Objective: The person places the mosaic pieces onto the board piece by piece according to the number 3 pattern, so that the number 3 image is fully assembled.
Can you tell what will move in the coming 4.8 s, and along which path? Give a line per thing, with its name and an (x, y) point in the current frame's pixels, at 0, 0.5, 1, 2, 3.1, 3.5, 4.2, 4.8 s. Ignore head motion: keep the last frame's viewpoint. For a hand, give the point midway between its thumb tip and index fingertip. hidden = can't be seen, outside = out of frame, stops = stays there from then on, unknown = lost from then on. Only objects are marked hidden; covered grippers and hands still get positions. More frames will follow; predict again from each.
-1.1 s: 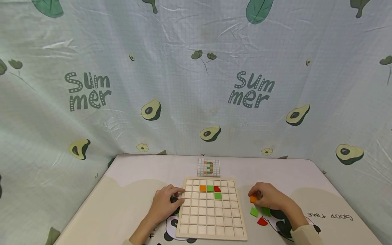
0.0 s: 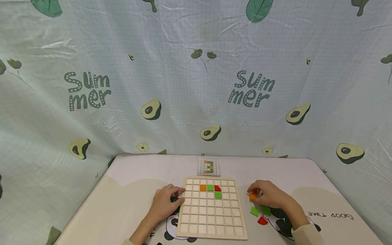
orange square mosaic tile: (253, 197) (252, 196) (250, 194) (239, 194) (222, 201) (219, 202) stops
right hand: (248, 198) (248, 197) (247, 194) (234, 194) (217, 201) (215, 203) stops

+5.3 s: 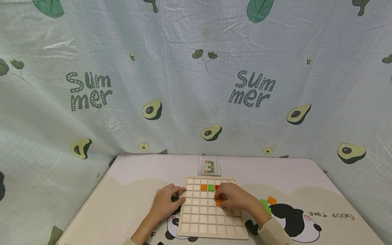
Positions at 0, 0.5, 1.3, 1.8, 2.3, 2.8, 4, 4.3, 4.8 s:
right hand: (214, 204) (214, 203) (218, 198) (240, 193) (258, 197) (259, 200) stops

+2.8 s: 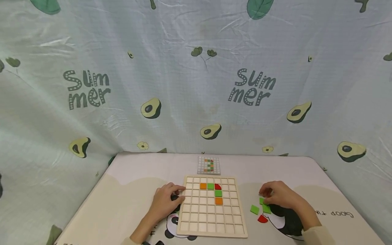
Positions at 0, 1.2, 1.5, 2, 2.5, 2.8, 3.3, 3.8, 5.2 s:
green square mosaic tile: (262, 201) (261, 199) (261, 199) (262, 199) (260, 198) (259, 196) (253, 197) (236, 200) (220, 209)
right hand: (259, 199) (257, 199) (257, 200) (257, 200) (256, 199) (254, 197) (247, 197) (231, 201) (215, 211)

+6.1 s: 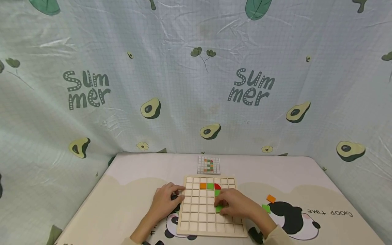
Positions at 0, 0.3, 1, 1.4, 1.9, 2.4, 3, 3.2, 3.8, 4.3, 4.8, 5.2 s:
red quarter-circle mosaic tile: (262, 219) (262, 219) (262, 219) (262, 219) (262, 219) (262, 219) (261, 218) (261, 217) (260, 216) (260, 214) (259, 211) (258, 210)
right hand: (213, 211) (214, 210) (224, 198) (233, 194) (244, 200) (253, 211) (258, 219) (257, 219) (256, 219) (255, 217) (253, 214) (252, 213)

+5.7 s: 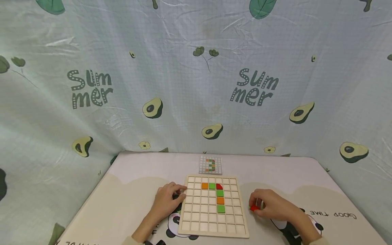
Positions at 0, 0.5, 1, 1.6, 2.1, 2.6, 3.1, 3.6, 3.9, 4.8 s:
red quarter-circle mosaic tile: (254, 208) (239, 205) (228, 210) (223, 215) (222, 217) stops
right hand: (248, 209) (233, 206) (223, 212) (218, 217) (217, 219) stops

